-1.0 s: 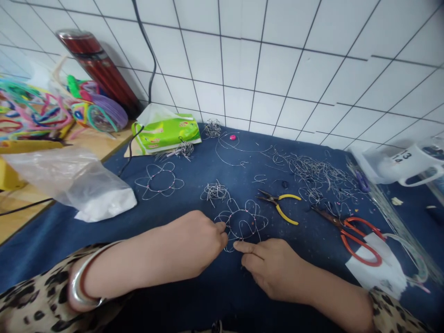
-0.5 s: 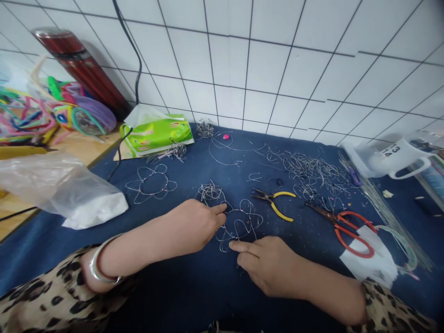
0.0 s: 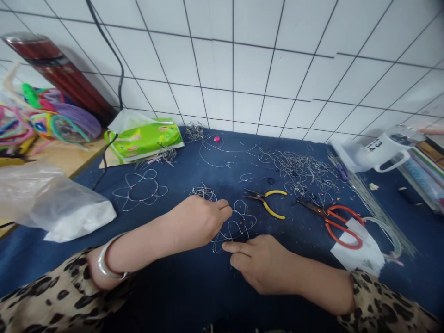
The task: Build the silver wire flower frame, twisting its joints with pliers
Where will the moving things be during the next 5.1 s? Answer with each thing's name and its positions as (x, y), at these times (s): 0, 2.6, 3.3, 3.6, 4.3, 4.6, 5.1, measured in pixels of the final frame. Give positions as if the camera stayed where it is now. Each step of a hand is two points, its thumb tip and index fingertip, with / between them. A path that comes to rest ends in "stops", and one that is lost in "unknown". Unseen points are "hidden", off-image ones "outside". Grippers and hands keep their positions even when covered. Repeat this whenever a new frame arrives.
silver wire flower frame with many petals: (234, 228) (232, 223) (234, 225) (233, 226) (222, 228) (223, 229) (226, 226)
right hand: (243, 271)/(235, 265) (244, 274)/(236, 267) (265, 197)/(260, 197) (250, 188)/(246, 188) (232, 225)/(231, 226) (232, 224)/(232, 222) (247, 249)/(239, 244)

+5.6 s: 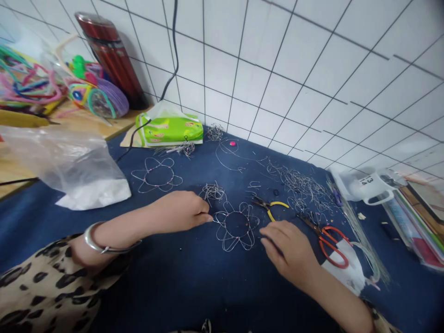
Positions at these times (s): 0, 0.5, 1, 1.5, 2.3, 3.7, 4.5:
silver wire flower frame with many petals: (237, 225) (237, 222) (239, 222) (235, 233) (235, 241) (239, 233) (239, 233)
left hand: (212, 215)/(200, 220) (220, 212)/(215, 215) (229, 217)/(227, 218) (231, 219)/(233, 220) (235, 224)/(233, 217) (232, 209)/(229, 216) (232, 209)/(228, 214)
right hand: (266, 242)/(259, 232) (251, 212)/(246, 201) (254, 210)/(245, 204) (247, 215)/(241, 207) (242, 218)/(239, 221) (257, 215)/(253, 223) (259, 218)/(255, 224)

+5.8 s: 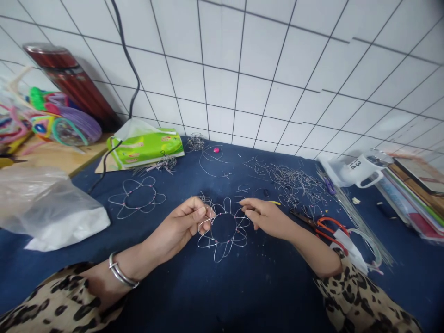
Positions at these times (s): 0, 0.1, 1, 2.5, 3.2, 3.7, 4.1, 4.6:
silver wire flower frame with many petals: (223, 228) (224, 229) (226, 249) (219, 246) (221, 244) (223, 244) (224, 244) (221, 246)
left hand: (206, 211)/(204, 215) (207, 211)/(204, 215) (222, 227)/(219, 229) (209, 232)/(217, 225) (205, 253)/(215, 235) (210, 258)/(217, 236) (203, 262)/(214, 247) (212, 265)/(215, 243)
right hand: (247, 211)/(240, 205) (246, 213)/(238, 211) (230, 222)/(227, 228) (233, 232)/(222, 223) (237, 252)/(226, 227) (238, 257)/(230, 231) (243, 265)/(231, 240) (230, 257)/(222, 228)

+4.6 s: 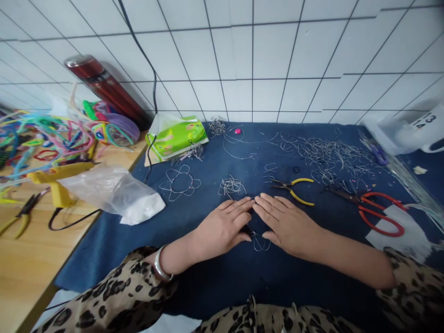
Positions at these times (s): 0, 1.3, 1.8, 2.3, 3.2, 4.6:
silver wire flower frame with many petals: (257, 223) (263, 217) (276, 198) (270, 203) (271, 199) (245, 174)
left hand: (252, 239)/(251, 221) (249, 216)/(246, 207) (261, 191)/(264, 191) (258, 190)/(263, 194) (262, 199)/(261, 203) (234, 171)/(232, 177)
right hand: (267, 233)/(256, 207) (282, 206)/(278, 210) (290, 193)/(288, 194) (289, 194)/(281, 196) (292, 193)/(285, 195) (286, 201)/(278, 191)

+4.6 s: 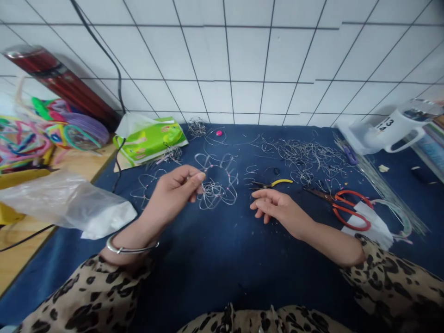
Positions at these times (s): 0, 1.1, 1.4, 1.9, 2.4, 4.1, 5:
silver wire flower frame with many petals: (217, 179) (234, 197) (241, 220) (241, 213) (216, 188) (179, 174) (179, 174)
silver wire flower frame with six petals: (153, 189) (153, 189) (153, 189) (153, 189) (153, 189) (152, 197) (199, 234)
left hand: (205, 176)/(204, 182) (218, 186)/(223, 194) (232, 201)/(234, 209) (233, 202)/(233, 206) (198, 173)/(204, 180) (143, 189)/(145, 190) (190, 211)/(192, 214)
right hand: (259, 204)/(253, 193) (254, 196)/(248, 198) (248, 206)/(244, 199) (250, 200)/(246, 203) (249, 199)/(241, 198) (243, 214)/(237, 215) (244, 214)/(238, 214)

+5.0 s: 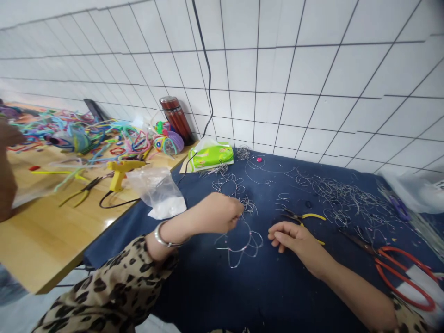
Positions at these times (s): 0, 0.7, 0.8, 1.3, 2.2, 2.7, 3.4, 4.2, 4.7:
silver wire flower frame with many petals: (228, 187) (228, 182) (226, 183) (218, 187) (222, 193) stops
silver wire flower frame with six petals: (238, 240) (268, 238) (268, 239) (267, 238) (268, 242) stops
left hand: (234, 218)/(235, 221) (241, 191)/(246, 186) (236, 195)/(242, 182) (223, 199)/(232, 189) (258, 234)/(261, 231) (259, 235)/(265, 232) (259, 236)/(266, 232) (255, 233)/(259, 230) (253, 247)/(260, 235)
right hand: (277, 234)/(270, 233) (284, 231)/(276, 229) (283, 233)/(274, 230) (281, 233)/(274, 230) (290, 240)/(288, 238) (287, 236)/(279, 232) (284, 233)/(277, 229) (277, 244)/(271, 225) (279, 249)/(269, 226)

